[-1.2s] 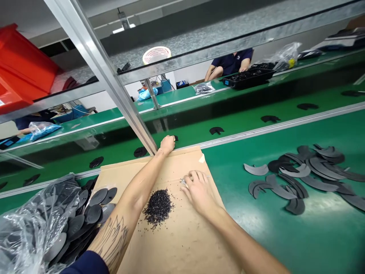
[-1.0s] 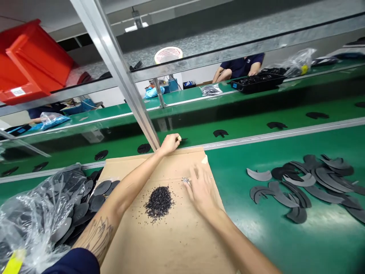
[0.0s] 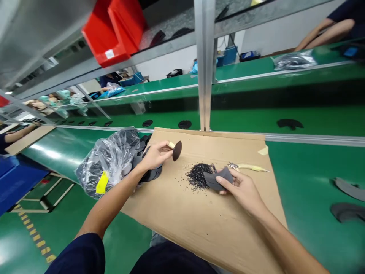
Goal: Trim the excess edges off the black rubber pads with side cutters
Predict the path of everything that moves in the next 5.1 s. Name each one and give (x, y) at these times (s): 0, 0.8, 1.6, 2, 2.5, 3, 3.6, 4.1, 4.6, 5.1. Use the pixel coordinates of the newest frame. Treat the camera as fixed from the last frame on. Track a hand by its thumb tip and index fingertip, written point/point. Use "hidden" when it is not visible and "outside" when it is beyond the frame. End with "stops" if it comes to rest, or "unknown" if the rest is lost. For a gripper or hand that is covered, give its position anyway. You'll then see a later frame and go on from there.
yellow-handled side cutters: (240, 168) (240, 168) (240, 168) (240, 168) (240, 168) (235, 171) (219, 183) (217, 188) (216, 186) (222, 184)
black notched rubber pad: (217, 180) (207, 185) (205, 182) (198, 188) (199, 190) (195, 175) (195, 175) (196, 178) (199, 181) (198, 180)
black oval disc: (177, 151) (203, 183) (203, 183) (199, 191) (199, 194) (195, 176) (195, 177) (196, 181) stops
left hand: (175, 152)/(175, 152) (202, 181)/(202, 177) (202, 183)/(204, 172) (203, 192)/(208, 181) (202, 193)/(206, 187) (197, 176)/(200, 172) (201, 183)/(202, 176) (201, 185)/(204, 178) stops
right hand: (215, 176)/(214, 171) (206, 183)/(211, 191) (207, 184)/(208, 188) (208, 193)/(200, 187) (207, 197)/(199, 189) (230, 176)/(233, 165) (217, 185)/(211, 174) (212, 188)/(208, 176) (212, 186)/(210, 178) (210, 185)/(211, 174)

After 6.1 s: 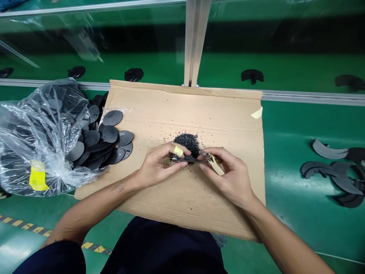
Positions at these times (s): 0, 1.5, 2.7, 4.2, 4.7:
yellow-handled side cutters: (212, 161) (208, 168) (234, 139) (231, 139) (231, 139)
black notched rubber pad: (186, 159) (192, 170) (171, 72) (151, 75) (151, 75)
black oval disc: (184, 158) (190, 169) (170, 72) (151, 76) (151, 76)
black notched rubber pad: (252, 75) (252, 75) (252, 75) (277, 73) (216, 151)
black oval disc: (125, 138) (125, 138) hidden hidden (115, 134)
left hand: (187, 163)/(185, 157) (186, 168)/(193, 161) (177, 70)/(173, 65) (251, 82)/(249, 83) (132, 130)/(135, 129)
right hand: (203, 161)/(200, 151) (213, 158)/(204, 158) (232, 139)/(233, 134) (238, 137)/(253, 119) (212, 145)/(209, 140)

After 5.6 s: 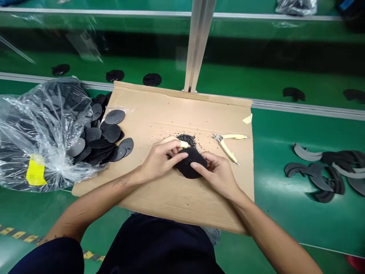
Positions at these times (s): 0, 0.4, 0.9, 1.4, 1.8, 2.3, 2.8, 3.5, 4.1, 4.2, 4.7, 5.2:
yellow-handled side cutters: (225, 142) (225, 142) (225, 142) (225, 142) (225, 142) (225, 142) (223, 139) (208, 161) (206, 164) (206, 164) (206, 161) (202, 171)
black notched rubber pad: (191, 163) (190, 163) (189, 163) (187, 162) (185, 168) (186, 169) (177, 153) (178, 155) (180, 158) (181, 158) (184, 161) (184, 159)
black oval disc: (185, 158) (186, 159) (185, 160) (185, 161) (185, 169) (187, 171) (179, 155) (179, 157) (181, 160) (181, 160) (183, 163) (183, 159)
left hand: (187, 152)/(187, 148) (186, 155)/(188, 152) (186, 156)/(189, 151) (190, 164)/(192, 156) (189, 168)/(197, 160) (189, 172)/(196, 164) (186, 160)/(188, 151) (187, 164)/(190, 154) (187, 165)/(190, 157) (187, 166)/(191, 157) (188, 164)/(192, 156) (185, 161)/(188, 156)
right hand: (190, 162)/(192, 164) (190, 162)/(193, 166) (190, 161)/(194, 167) (193, 165)/(187, 160) (195, 168)/(185, 162) (194, 170)/(184, 164) (221, 144)/(227, 133) (203, 165)/(199, 153) (200, 167)/(197, 153) (200, 166)/(197, 154) (201, 162)/(200, 152) (198, 166)/(194, 160)

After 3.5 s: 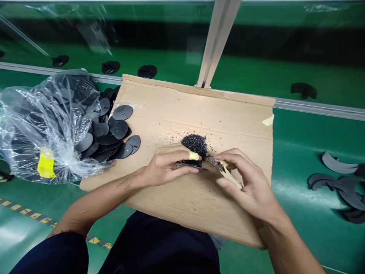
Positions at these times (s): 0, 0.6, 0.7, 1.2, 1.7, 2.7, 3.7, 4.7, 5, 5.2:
yellow-handled side cutters: (224, 169) (219, 170) (220, 171) (219, 167) (215, 179) (221, 169) (218, 167) (239, 147) (238, 145) (234, 144)
black notched rubber pad: (191, 163) (194, 166) (194, 166) (193, 167) (194, 164) (199, 169) (200, 168) (182, 80) (176, 79) (174, 79)
black oval disc: (189, 161) (192, 165) (192, 165) (191, 167) (192, 163) (197, 168) (198, 167) (181, 81) (175, 80) (174, 80)
left hand: (199, 170)/(202, 159) (198, 172)/(203, 162) (199, 172)/(203, 163) (199, 170)/(204, 161) (196, 166)/(200, 161) (189, 163)/(203, 161) (192, 165)/(202, 162) (185, 74)/(186, 76) (188, 67)/(184, 61) (189, 67)/(184, 71)
right hand: (217, 174)/(213, 159) (213, 173)/(211, 159) (213, 172)/(210, 159) (214, 167)/(213, 157) (211, 172)/(207, 167) (218, 165)/(214, 158) (219, 161)/(215, 156) (237, 149)/(235, 138) (240, 147)/(235, 139) (234, 149)/(230, 143)

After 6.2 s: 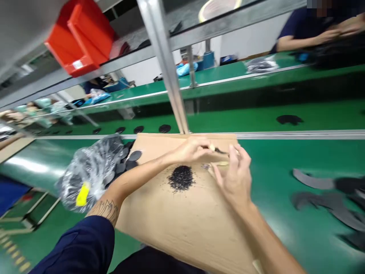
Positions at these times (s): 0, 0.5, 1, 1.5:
black notched rubber pad: (219, 151) (196, 176) (186, 191) (183, 191)
black oval disc: (135, 156) (133, 153) (170, 181) (171, 184)
left hand: (209, 149)/(210, 151) (132, 154)/(132, 151) (173, 179)/(177, 174) (175, 182)/(172, 179)
right hand: (212, 163)/(219, 145) (188, 174)/(188, 170) (173, 187)/(184, 189) (173, 185)/(184, 192)

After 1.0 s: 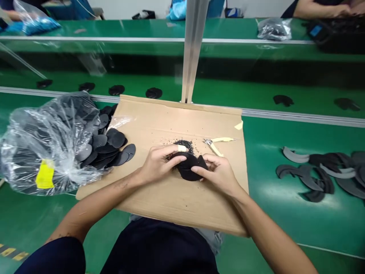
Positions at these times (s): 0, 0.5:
left hand: (186, 157)/(188, 151) (186, 159)/(180, 156)

